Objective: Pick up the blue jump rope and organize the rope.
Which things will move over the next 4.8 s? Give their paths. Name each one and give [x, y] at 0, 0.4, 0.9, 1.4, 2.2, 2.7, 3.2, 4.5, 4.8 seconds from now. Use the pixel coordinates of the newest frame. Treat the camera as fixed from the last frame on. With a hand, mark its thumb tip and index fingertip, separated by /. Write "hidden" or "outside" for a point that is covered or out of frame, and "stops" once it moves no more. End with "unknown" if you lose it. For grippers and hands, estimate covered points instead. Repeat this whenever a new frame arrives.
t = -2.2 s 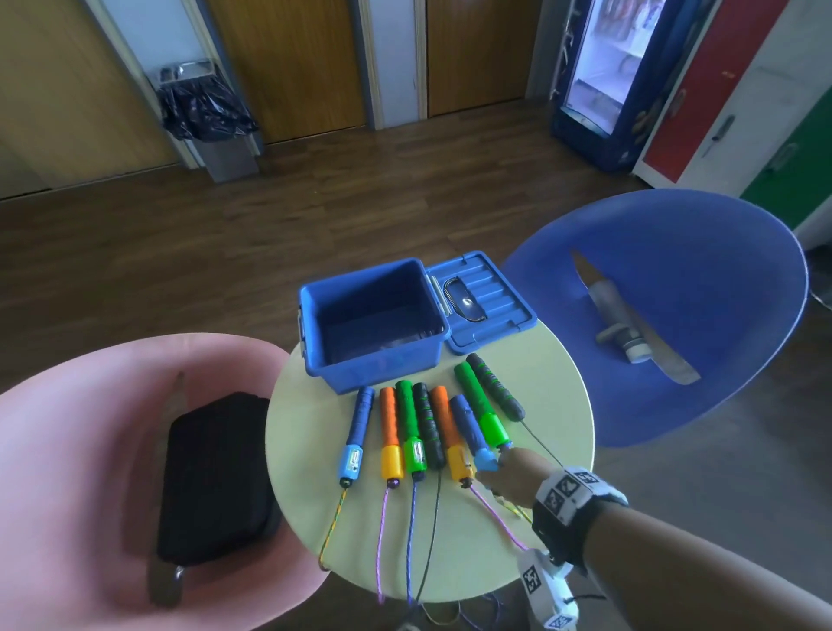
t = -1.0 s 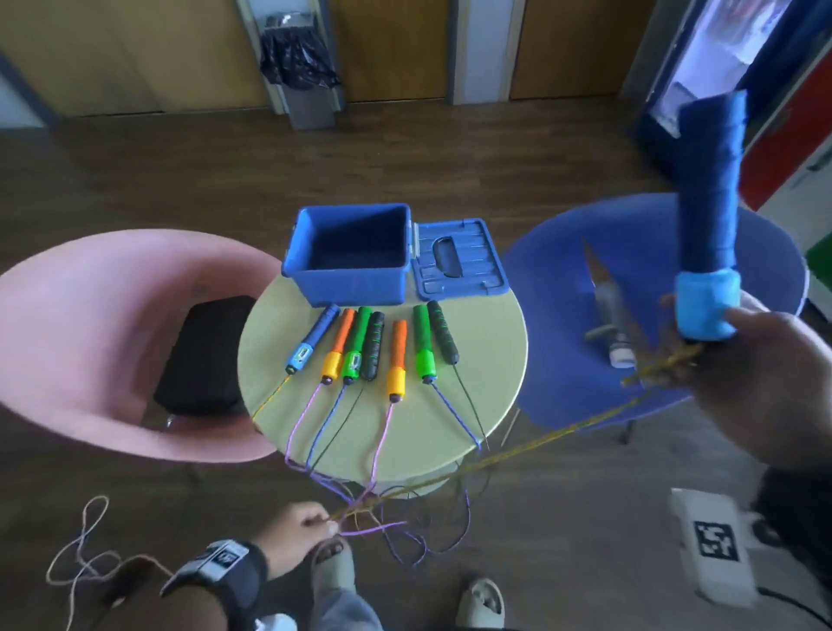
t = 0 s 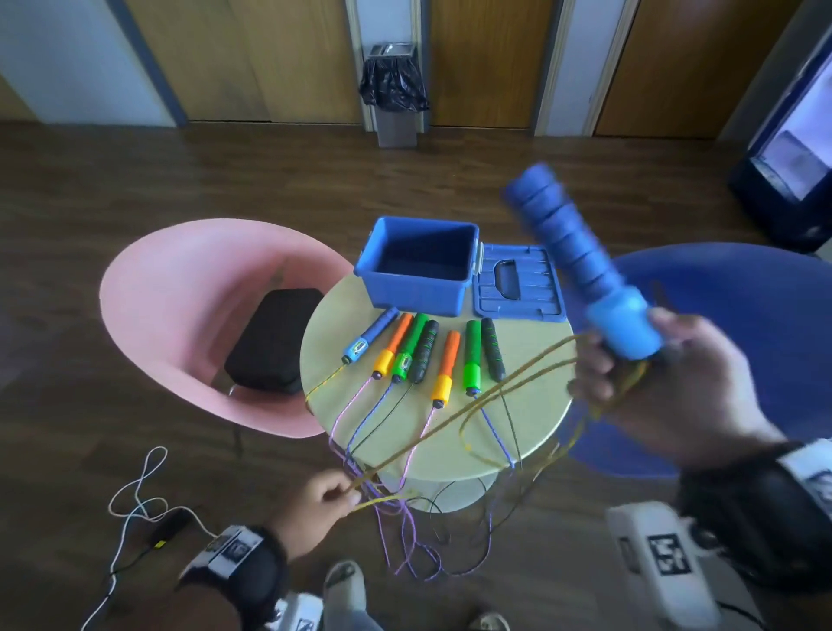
blue-handled jump rope with yellow cord: [588, 269] [724, 309] [470, 355] [511, 294] [421, 372] [428, 530] [426, 531] [370, 501] [319, 485]
left hand: [353, 504]/[338, 519] [342, 482]/[332, 506] [440, 381]/[411, 406] [426, 480]/[433, 465] [384, 405]/[388, 420] [363, 500]/[362, 505] [394, 506]/[396, 496] [348, 496]/[340, 502] [329, 491]/[311, 485]
right hand: [663, 320]/[609, 333] [688, 354]/[636, 345] [472, 418]/[431, 406] [500, 358]/[456, 349] [414, 423]/[406, 418] [445, 579]/[441, 569] [435, 576]/[444, 583] [391, 515]/[402, 495] [396, 537]/[414, 526]

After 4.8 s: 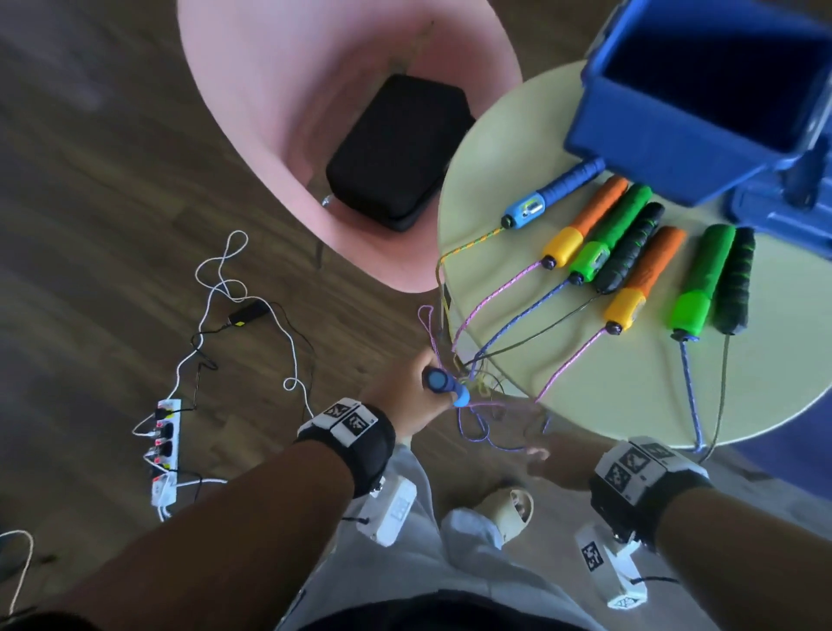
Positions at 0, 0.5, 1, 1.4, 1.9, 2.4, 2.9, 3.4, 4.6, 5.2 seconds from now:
blue-handled jump rope with yellow cord: [445, 385] [491, 368] outside [755, 264] [713, 315] outside [489, 437] [443, 378] [428, 278] [589, 117]
left hand: [454, 395]/[436, 382] [511, 377]/[492, 331] [398, 409]/[375, 423] [407, 360]/[365, 405] [398, 386]/[362, 420] [223, 402]/[236, 422] [393, 352]/[378, 374] [422, 323]/[415, 323] [447, 285]/[437, 279] [470, 247]/[468, 243]
right hand: [514, 466]/[527, 451] [478, 399]/[470, 384] unknown

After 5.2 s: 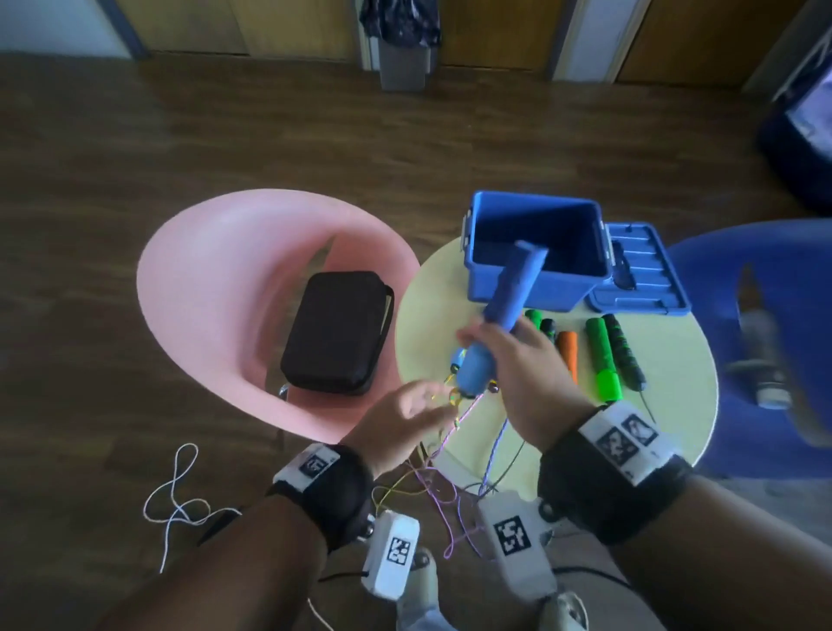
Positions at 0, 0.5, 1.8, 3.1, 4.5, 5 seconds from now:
blue-handled jump rope with yellow cord: [498, 323] [478, 344] [497, 327] outside outside outside
left hand: [458, 423]/[450, 414] [418, 427]/[410, 437] [445, 307]/[474, 327] outside [746, 510]/[746, 549] [657, 516]/[647, 555]
right hand: [481, 314]/[480, 323] [452, 341]/[455, 348] [482, 350]/[451, 329] outside outside outside

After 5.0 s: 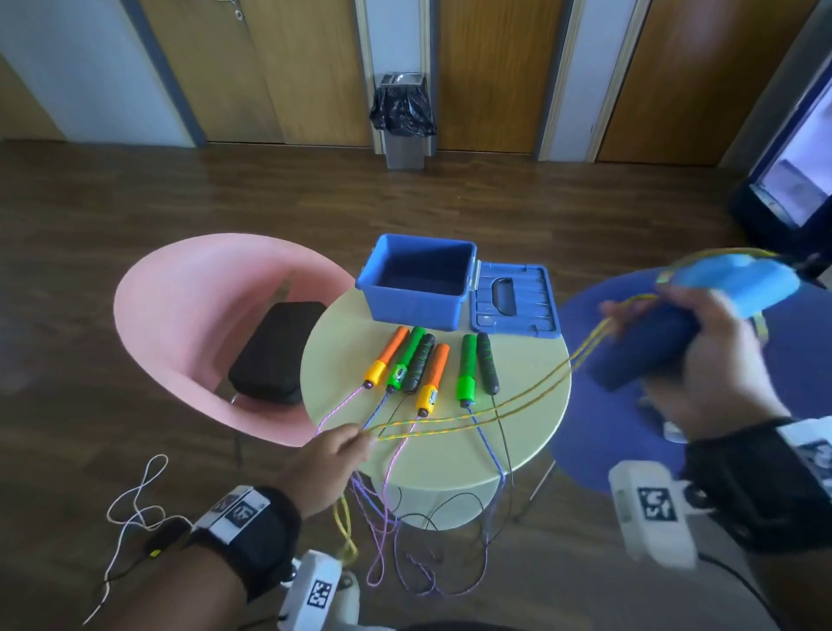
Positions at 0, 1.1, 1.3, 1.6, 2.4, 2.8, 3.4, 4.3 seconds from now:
blue-handled jump rope with yellow cord: [682, 319] [636, 365] [627, 390] [622, 442] [606, 512] [579, 509] [517, 449] [519, 441]
left hand: [381, 437]/[364, 462] [320, 429]/[315, 448] [294, 426]/[308, 420] [275, 392]/[273, 378] [311, 339]/[328, 318] [389, 410]/[432, 366] [475, 450]/[490, 456] [479, 446]/[479, 474]
right hand: [639, 299]/[635, 303] [610, 342]/[603, 349] [594, 383]/[600, 383] [599, 457]/[602, 446] [608, 535]/[613, 515] [576, 519]/[572, 489] [525, 471]/[517, 425] [510, 481]/[485, 458]

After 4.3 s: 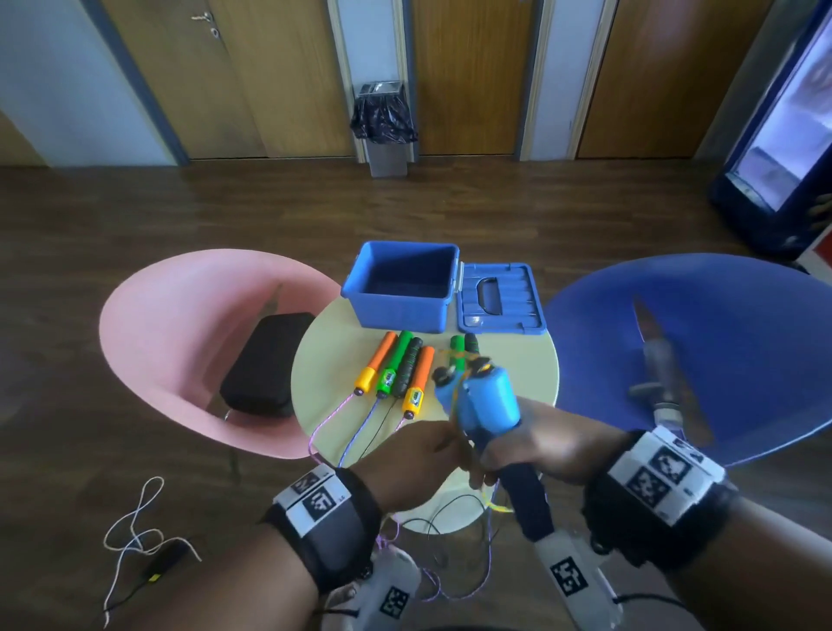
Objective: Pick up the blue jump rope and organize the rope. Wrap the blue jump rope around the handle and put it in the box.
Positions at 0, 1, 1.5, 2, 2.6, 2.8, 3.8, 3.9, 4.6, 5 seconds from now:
blue-handled jump rope with yellow cord: [501, 436] [580, 361] [628, 341] [507, 418] [535, 387] [583, 365] [537, 451] [541, 449] [581, 491] [544, 460]
left hand: [464, 444]/[464, 472] [381, 443]/[379, 465] [358, 473]/[348, 489] [458, 414]/[470, 429] [371, 433]/[374, 433] [329, 467]/[325, 478] [333, 315]/[366, 299] [344, 313]/[380, 294] [407, 386]/[392, 420] [413, 494]/[405, 469]
right hand: [490, 476]/[468, 456] [567, 365]/[538, 340] [580, 346]/[583, 340] [489, 425]/[473, 426] [513, 400]/[487, 380] [558, 371]/[537, 352] [527, 478]/[537, 468] [529, 475]/[539, 464] [577, 515]/[583, 492] [566, 487]/[554, 450]

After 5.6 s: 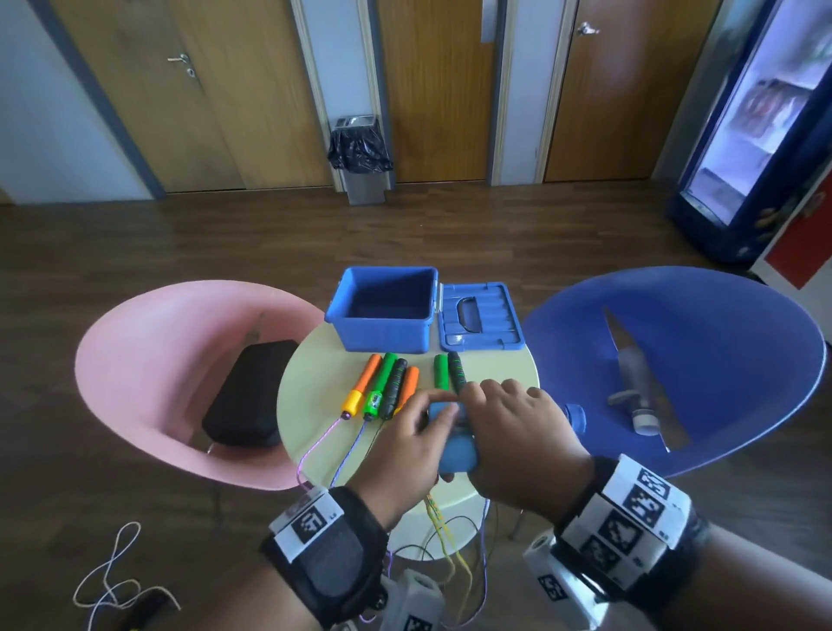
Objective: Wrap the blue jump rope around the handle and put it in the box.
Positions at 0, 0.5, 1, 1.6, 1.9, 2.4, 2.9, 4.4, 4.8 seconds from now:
blue-handled jump rope with yellow cord: [462, 440] [449, 416] [452, 399] [450, 390] [450, 394] [510, 363] [550, 359] [518, 345] [448, 455]
left hand: [457, 406]/[461, 400] [420, 376]/[424, 386] [399, 343]/[428, 363] [422, 351]/[430, 355] [420, 353]/[424, 359] [416, 341]/[429, 381] [485, 354]/[469, 402] [469, 405]/[431, 440] [440, 374]/[397, 375]
right hand: [476, 468]/[477, 423] [468, 452]/[480, 417] [468, 408]/[484, 392] [465, 421]/[484, 397] [466, 420]/[479, 383] [493, 408]/[500, 394] [535, 381]/[492, 355] [543, 365]/[546, 351] [489, 446]/[484, 429]

